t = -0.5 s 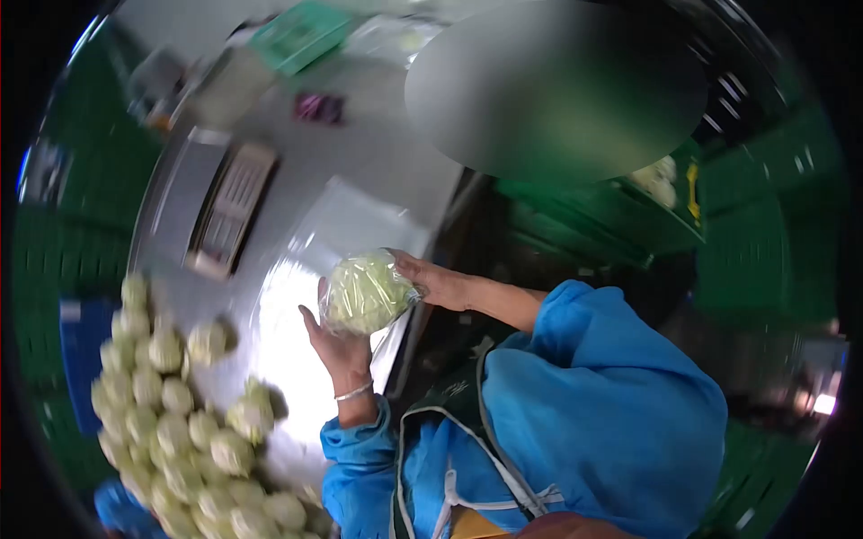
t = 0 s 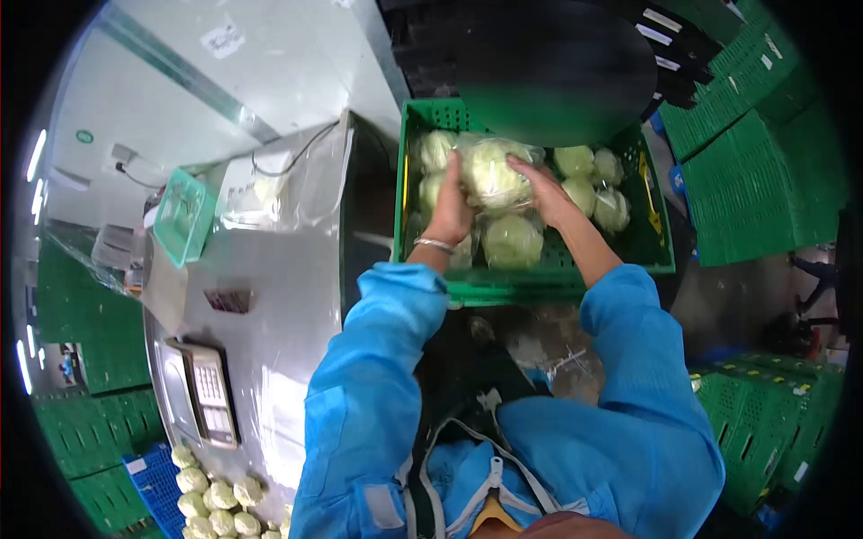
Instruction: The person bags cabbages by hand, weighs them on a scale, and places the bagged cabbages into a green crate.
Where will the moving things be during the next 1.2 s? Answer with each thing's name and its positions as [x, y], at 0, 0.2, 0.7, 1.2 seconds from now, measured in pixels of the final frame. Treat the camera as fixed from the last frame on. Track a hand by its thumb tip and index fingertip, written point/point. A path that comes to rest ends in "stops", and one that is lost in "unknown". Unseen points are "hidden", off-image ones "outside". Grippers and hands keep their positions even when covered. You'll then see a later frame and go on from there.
cabbage in a clear plastic bag: [494, 174] [520, 131] [505, 139] [488, 153]
left hand: [450, 156]/[470, 156] [513, 126]/[499, 121] [499, 135]/[487, 128] [483, 144]/[462, 143]
right hand: [508, 164]/[508, 158] [530, 119]/[536, 124] [519, 133]/[516, 133] [504, 142]/[503, 145]

